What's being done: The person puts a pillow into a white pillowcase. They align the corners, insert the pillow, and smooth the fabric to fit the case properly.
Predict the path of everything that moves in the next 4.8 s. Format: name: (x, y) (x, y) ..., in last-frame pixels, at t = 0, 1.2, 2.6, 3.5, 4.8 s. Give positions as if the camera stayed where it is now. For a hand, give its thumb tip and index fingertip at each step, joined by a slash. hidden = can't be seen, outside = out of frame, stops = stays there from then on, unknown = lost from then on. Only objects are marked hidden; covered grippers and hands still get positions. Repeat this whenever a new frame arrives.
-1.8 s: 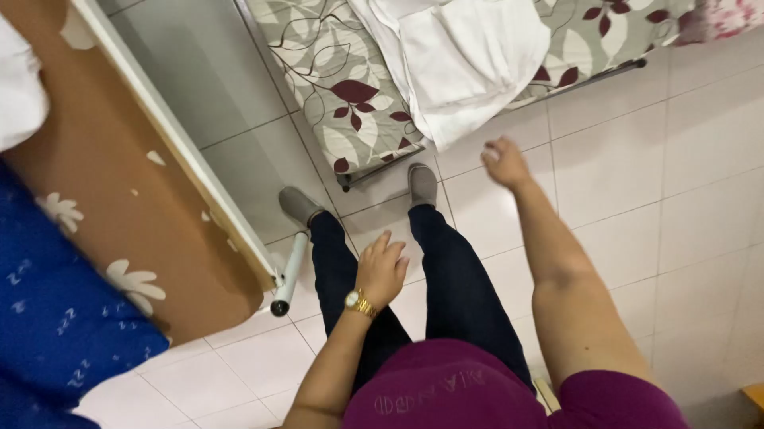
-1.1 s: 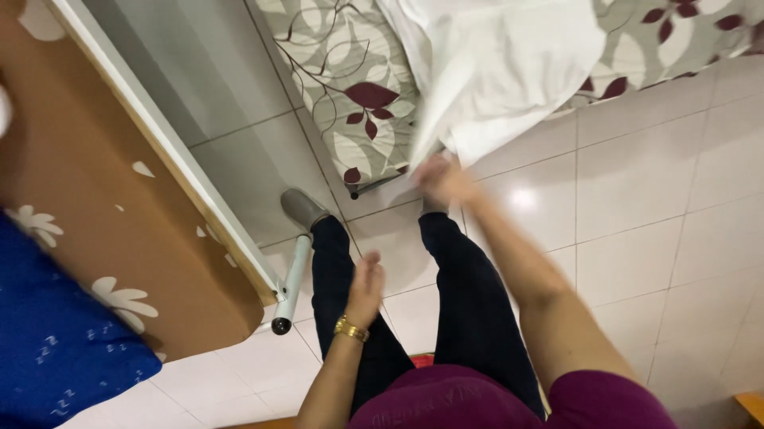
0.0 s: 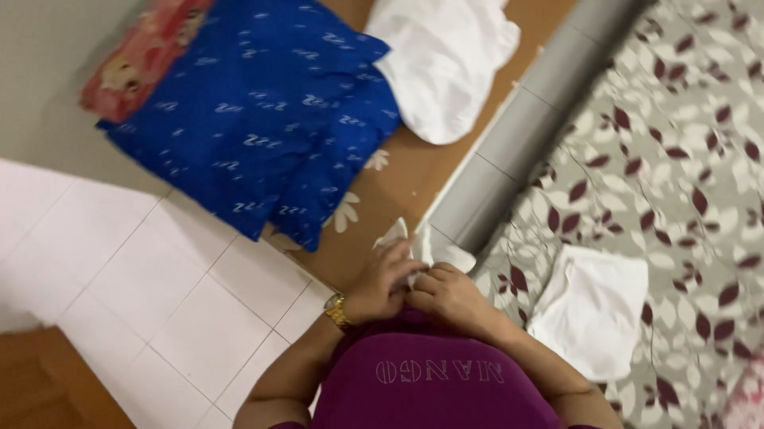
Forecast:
white pillowcase: (424, 250) (443, 208) (413, 216) (373, 198) (406, 171)
left hand: (403, 287)/(421, 258) (367, 285)/(355, 273) (369, 247)/(355, 235) (289, 237)/(235, 261) (432, 183)/(419, 162)
right hand: (414, 311)/(415, 301) (551, 108)/(538, 104) (460, 179)/(440, 175) (417, 133)/(406, 140) (431, 167)/(435, 156)

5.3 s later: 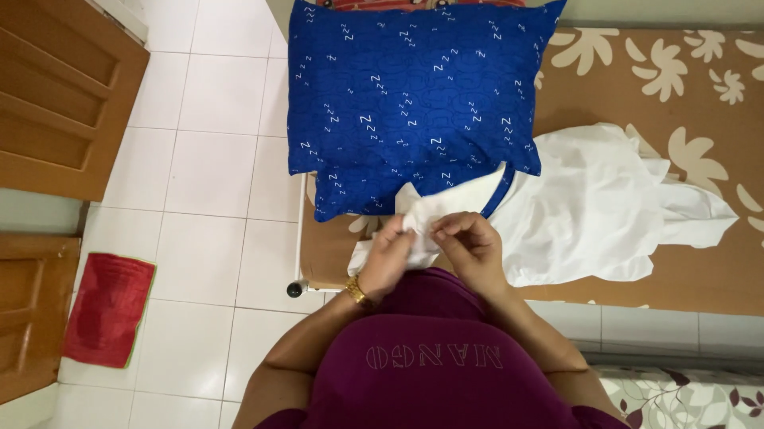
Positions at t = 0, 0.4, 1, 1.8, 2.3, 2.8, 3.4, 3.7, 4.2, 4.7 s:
white pillowcase: (430, 217) (411, 233) (397, 228) (410, 211) (347, 190) (352, 230) (332, 234) (325, 182) (383, 180) (406, 177)
left hand: (417, 235)/(426, 228) (421, 246)/(423, 243) (381, 210)/(395, 210) (412, 216)/(413, 219) (297, 213)/(303, 195) (321, 239)/(326, 222) (275, 236)/(281, 225) (368, 248)/(365, 193) (418, 172)/(418, 167) (437, 172)/(447, 159)
right hand: (441, 236)/(447, 233) (432, 239)/(423, 211) (426, 203)/(420, 198) (431, 202)/(437, 196) (389, 272)/(386, 244) (375, 283)/(365, 259) (353, 272)/(345, 257) (373, 233)/(368, 215) (372, 222)/(383, 194) (399, 213)/(410, 186)

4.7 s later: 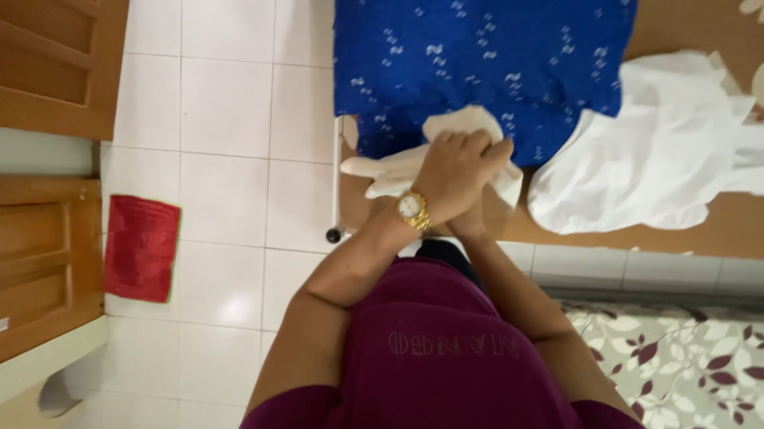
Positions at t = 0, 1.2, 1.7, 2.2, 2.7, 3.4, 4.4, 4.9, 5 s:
white pillowcase: (448, 155) (571, 215) (418, 201) (471, 215) (478, 212) (424, 187) (442, 187) (418, 172) (417, 169)
left hand: (491, 160)/(505, 145) (525, 263)/(535, 222) (373, 176)/(401, 160) (471, 247)/(474, 206) (469, 234)/(470, 206) (367, 169)/(373, 154) (415, 193)/(411, 174) (344, 156)/(354, 153) (355, 156)/(367, 146)
right hand: (433, 189)/(447, 159) (564, 222)/(549, 217) (447, 256)/(444, 215) (496, 196)/(484, 181) (487, 216)/(498, 184) (508, 204)/(546, 161) (503, 156)/(488, 145) (508, 147)/(506, 145) (462, 184)/(487, 143)

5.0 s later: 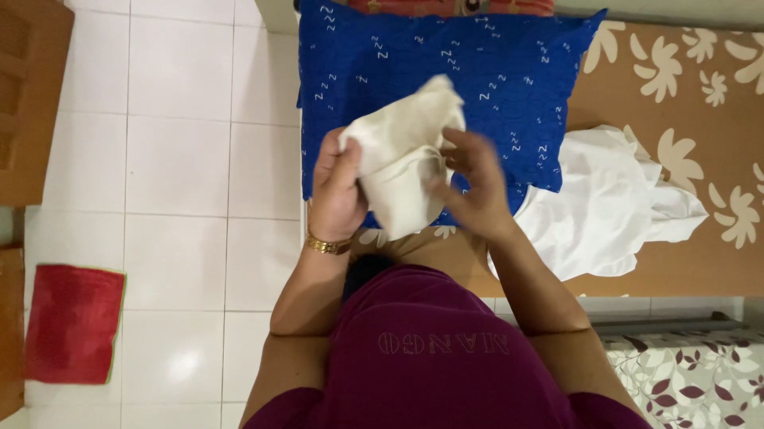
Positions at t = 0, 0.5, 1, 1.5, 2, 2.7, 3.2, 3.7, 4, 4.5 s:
white pillowcase: (403, 155) (417, 169) (404, 147) (396, 162) (345, 186) (257, 240) (272, 216) (362, 114) (362, 110) (353, 192)
blue pillow with white Z pattern: (438, 101) (438, 101) (438, 101) (438, 101) (452, 113) (465, 122) (404, 128) (426, 215) (405, 222) (464, 304)
left hand: (349, 142)/(359, 135) (412, 189)/(410, 153) (349, 178)/(320, 152) (415, 180)/(414, 175) (133, 179)/(142, 167) (172, 231)/(179, 219) (213, 171)/(222, 164) (359, 123)/(365, 132) (364, 72)/(366, 84) (471, 164)/(473, 159)
right hand: (445, 162)/(464, 126) (454, 168)/(448, 169) (476, 166)/(469, 169) (438, 186)/(436, 185) (554, 132)/(544, 135) (416, 148)/(426, 128) (527, 126)/(528, 120) (479, 283)/(461, 280) (431, 290)/(426, 269) (725, 205)/outside

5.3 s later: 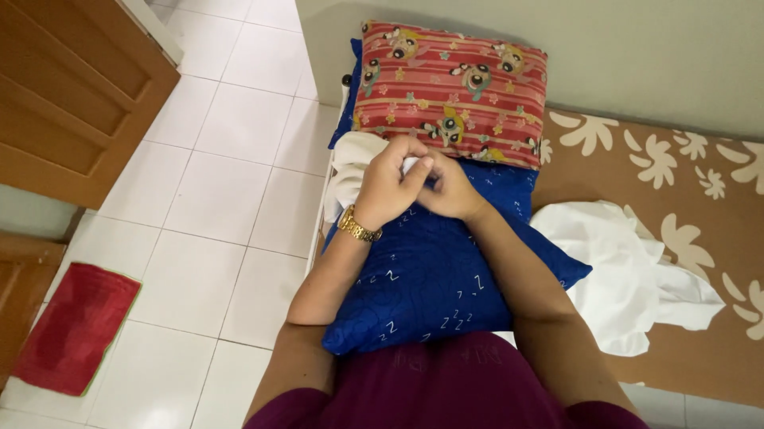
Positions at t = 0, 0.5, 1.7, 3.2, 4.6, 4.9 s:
white pillowcase: (358, 167) (424, 151) (394, 131) (404, 175) (415, 179) (465, 159)
blue pillow with white Z pattern: (442, 276) (442, 276) (432, 260) (431, 279) (433, 280) (434, 285)
left hand: (427, 162)/(421, 153) (365, 148)/(357, 130) (338, 107)/(328, 88) (403, 185)/(397, 165) (393, 202)/(378, 175) (413, 206)/(407, 179)
right hand: (410, 185)/(407, 167) (495, 133)/(499, 126) (456, 99)/(458, 74) (423, 201)/(413, 177) (456, 174)/(462, 142) (529, 167)/(540, 158)

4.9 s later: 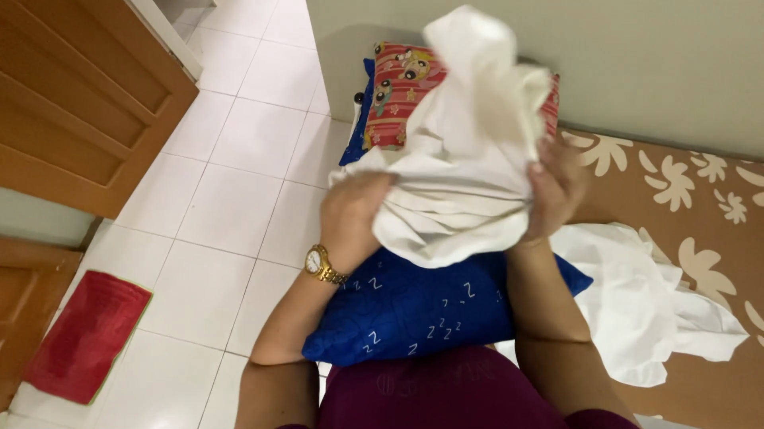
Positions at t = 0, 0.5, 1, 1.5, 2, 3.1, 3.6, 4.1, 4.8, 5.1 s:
white pillowcase: (460, 167) (473, 159) (423, 177) (380, 169) (483, 198) (416, 203) (443, 171) (533, 205) (507, 210) (513, 245)
blue pillow with white Z pattern: (430, 292) (424, 282) (427, 283) (425, 284) (432, 302) (430, 280) (432, 278) (437, 307) (421, 312) (406, 322)
left hand: (409, 213)/(403, 187) (388, 198)/(372, 176) (369, 173)/(352, 155) (292, 146)/(277, 140) (398, 234)/(390, 236) (382, 218)/(376, 204) (362, 160)/(351, 141) (428, 259)/(433, 233) (398, 226)/(382, 195) (427, 257)/(454, 246)
right hand: (523, 175)/(533, 166) (577, 93)/(605, 81) (488, 159)/(491, 137) (473, 177)/(475, 169) (569, 157)/(584, 144) (454, 199)/(460, 187) (527, 155)/(544, 157) (587, 161)/(640, 160) (607, 167)/(612, 169) (624, 235)/(633, 237)

